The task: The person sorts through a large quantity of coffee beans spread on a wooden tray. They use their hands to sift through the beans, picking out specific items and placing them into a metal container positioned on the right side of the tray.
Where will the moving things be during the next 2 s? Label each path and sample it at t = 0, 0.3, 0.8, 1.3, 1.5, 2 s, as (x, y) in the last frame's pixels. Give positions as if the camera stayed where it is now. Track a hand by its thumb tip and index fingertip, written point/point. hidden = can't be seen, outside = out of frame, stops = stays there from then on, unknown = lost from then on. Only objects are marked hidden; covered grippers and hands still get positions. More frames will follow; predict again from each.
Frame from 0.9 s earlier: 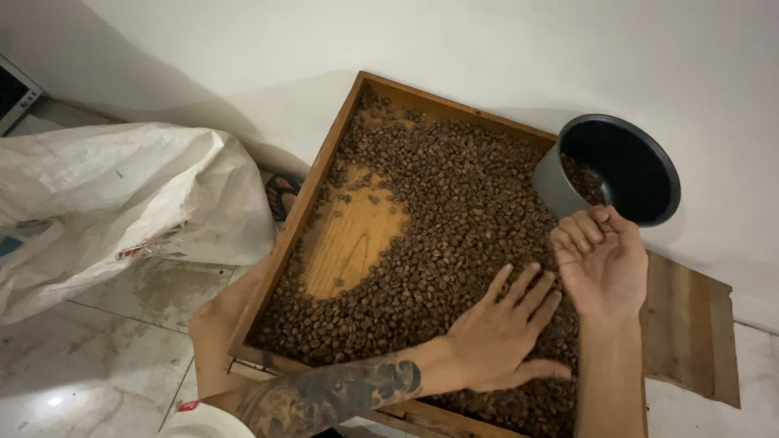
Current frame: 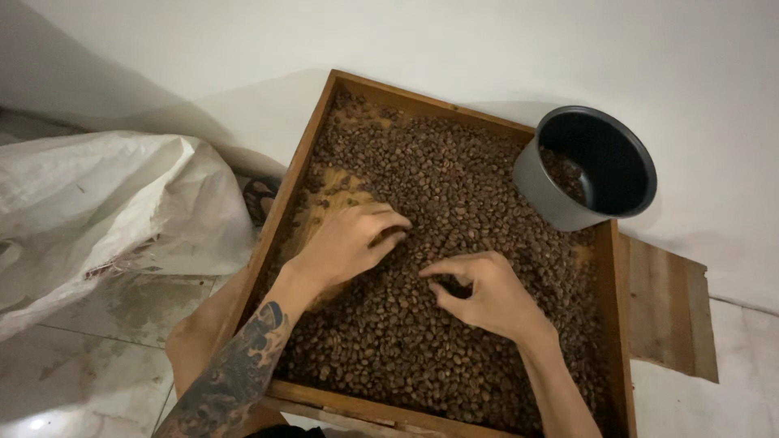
brown coffee bean: hidden (427, 277) (473, 232) (480, 223) (475, 225) hidden
left hand: (403, 234)/(412, 226) (398, 244)/(405, 239) (413, 252)/(416, 242) (426, 265)/(426, 262) (431, 249)/(423, 241) (377, 206)/(385, 207)
right hand: (433, 284)/(414, 275) (437, 282)/(451, 295) (490, 223)/(472, 232) (497, 219)/(475, 223) (495, 217)/(470, 225) (467, 244)/(459, 239)

